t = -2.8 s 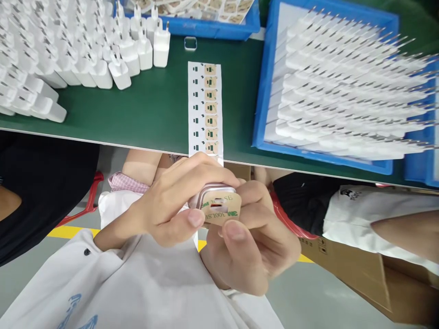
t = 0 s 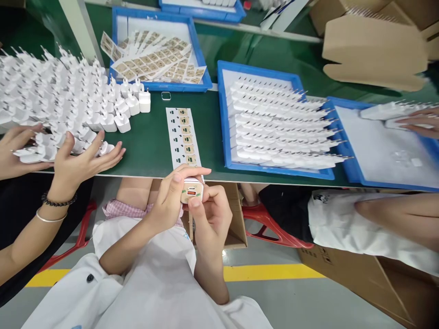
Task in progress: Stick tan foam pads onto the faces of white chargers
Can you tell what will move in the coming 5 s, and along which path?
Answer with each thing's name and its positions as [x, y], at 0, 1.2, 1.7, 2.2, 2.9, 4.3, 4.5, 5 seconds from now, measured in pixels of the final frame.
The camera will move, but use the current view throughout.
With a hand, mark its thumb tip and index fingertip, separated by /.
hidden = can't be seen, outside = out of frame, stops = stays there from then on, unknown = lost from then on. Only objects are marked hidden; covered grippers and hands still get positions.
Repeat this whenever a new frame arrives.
white charger: [192, 191] [285, 191] [342, 163] hidden hidden hidden hidden hidden
white charger: hidden hidden hidden hidden hidden [144, 153] [151, 158] [162, 170]
bunch of white chargers: [41, 144] [41, 144] [41, 144] [79, 150] [103, 146] [129, 138] [129, 133] [129, 133]
left hand: [178, 171]/[213, 175] [210, 186]/[226, 178] unknown
right hand: [190, 195]/[197, 205] [291, 193]/[291, 179] [352, 154]/[353, 160] [228, 154]/[245, 129] [116, 155]/[112, 132] [142, 160]/[146, 148] [141, 162]/[151, 152] [185, 180]/[186, 171]

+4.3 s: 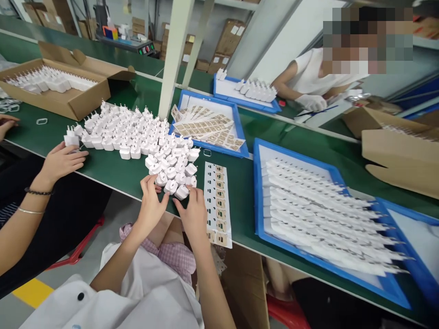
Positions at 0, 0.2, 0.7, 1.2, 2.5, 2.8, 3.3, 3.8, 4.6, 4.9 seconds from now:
white charger: [182, 192] [189, 199] [199, 215] [212, 207] [212, 202] [211, 202] [207, 206] [210, 207] [187, 220] [205, 235]
tan foam pad: hidden hidden hidden hidden hidden hidden hidden [222, 232] [230, 205] [252, 218]
white backing sheet of foam pads: [217, 203] [217, 203] [218, 200] [219, 198] [222, 194] [221, 193] [214, 196] [212, 194] [214, 187] [214, 187]
left hand: [165, 193]/[159, 176] [175, 206]/[170, 183] [209, 225]/[210, 216] [216, 214]/[209, 206] [220, 211]/[209, 206] [218, 210]/[209, 205] [212, 214]/[204, 209] [214, 214]/[207, 208] [203, 218]/[197, 211] [218, 271]/[213, 224]
right hand: [179, 197]/[184, 188] [181, 200]/[190, 193] [215, 232]/[216, 223] [217, 234]/[213, 230] [212, 224]/[211, 222] [210, 220]/[207, 217] [211, 229]/[206, 227] [222, 237]/[215, 241] [231, 208]/[226, 213] [250, 222]/[244, 232]

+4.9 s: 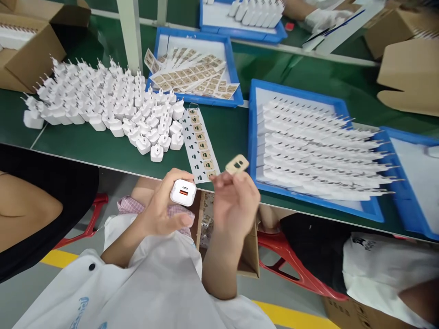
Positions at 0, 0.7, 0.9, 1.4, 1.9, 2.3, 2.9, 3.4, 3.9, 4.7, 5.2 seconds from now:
white charger: [183, 192] [198, 221] [196, 223] [199, 225] [198, 224] [199, 223] [194, 209] [201, 204] [195, 197] [427, 214] hidden
tan foam pad: [237, 165] [204, 229] [202, 230] [201, 230] [200, 227] [200, 225] [194, 209] [201, 204] [195, 197] hidden hidden
white backing sheet of foam pads: [200, 144] [200, 144] [200, 144] [200, 144] [200, 144] [200, 144] [200, 144] [200, 144] [200, 144] [212, 140] [205, 144]
left hand: [196, 223]/[194, 180] [206, 262]/[215, 214] [206, 261]/[212, 217] [204, 257]/[213, 215] [202, 254]/[213, 214] [202, 248]/[214, 213] [197, 223]/[206, 201] [197, 224]/[209, 200] [190, 196]/[198, 190] [218, 181]/[225, 176] [199, 166]/[201, 152]
right hand: [234, 170]/[229, 182] [214, 237]/[217, 254] [210, 238]/[214, 255] [209, 237]/[213, 254] [207, 235]/[213, 252] [206, 233]/[212, 249] [207, 209]/[217, 229] [190, 198]/[214, 214] [186, 203]/[207, 206] [415, 201]/[421, 208] unknown

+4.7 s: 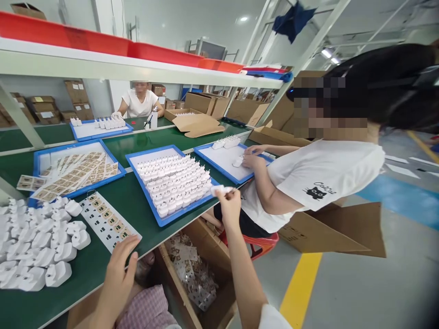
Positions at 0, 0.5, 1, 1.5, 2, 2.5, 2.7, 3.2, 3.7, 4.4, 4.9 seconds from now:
white charger: hidden hidden [60, 275] [60, 275] [60, 275] [60, 275] [60, 275] [51, 271] [78, 310] [92, 316] [97, 312]
tan foam pad: hidden hidden hidden hidden [133, 270] [129, 270] [144, 269] [113, 252] [96, 300] [106, 310] [118, 296]
white backing sheet of foam pads: [110, 222] [113, 225] [109, 234] [108, 235] [110, 236] [101, 242] [106, 237] [101, 240] stops
left hand: [135, 251]/[141, 240] [118, 248]/[116, 231] [124, 260]/[121, 237] [130, 267]/[131, 249] [129, 272]/[132, 246] [91, 277]/[116, 258] [97, 274]/[121, 253] [49, 287]/[67, 269] [89, 317]/[70, 301] outside/[89, 295] outside/[104, 287]

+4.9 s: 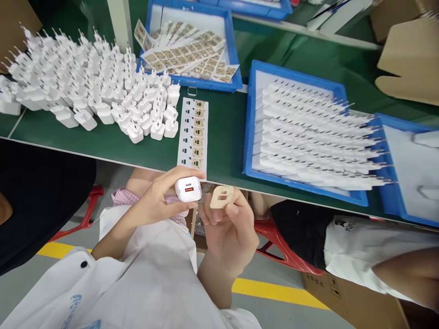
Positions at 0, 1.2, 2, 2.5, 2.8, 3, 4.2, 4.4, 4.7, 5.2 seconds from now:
white charger: [189, 189] [191, 201] [192, 199] [193, 195] [189, 189] [188, 189] [248, 158] [429, 68] [369, 92] hidden
tan foam pad: [222, 196] [195, 204] [195, 203] [194, 197] [190, 190] [188, 189] hidden hidden hidden hidden
left hand: [200, 208]/[204, 178] [194, 218]/[207, 200] [196, 206]/[209, 198] [196, 193]/[208, 194] [187, 178]/[204, 190] [178, 174]/[201, 188] [209, 163]/[225, 141] [177, 158]/[190, 147] unknown
right hand: [228, 198]/[225, 216] [201, 208]/[204, 220] [200, 207]/[205, 220] [198, 200]/[202, 214] [190, 193]/[201, 212] [186, 189]/[192, 202] [273, 150]/[260, 143] [435, 46]/[438, 55] [384, 63]/[385, 68] [373, 55]/[367, 67]

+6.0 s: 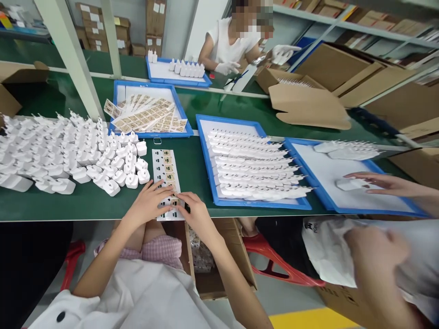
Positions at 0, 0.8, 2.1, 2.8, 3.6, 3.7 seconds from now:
white charger: [132, 181] [132, 181] [174, 239] [183, 242] [173, 249] [173, 250]
tan foam pad: hidden [181, 215] [207, 240] [214, 227] [177, 256] [176, 256]
left hand: [172, 205]/[175, 193] [172, 208]/[176, 189] [188, 261]/[183, 227] [185, 263]/[190, 221] [180, 271]/[183, 249] [179, 270]/[183, 250]
right hand: [179, 203]/[173, 196] [190, 217]/[188, 225] [205, 242]/[203, 254] [217, 232]/[211, 248] [184, 258]/[185, 273] [183, 259]/[184, 273]

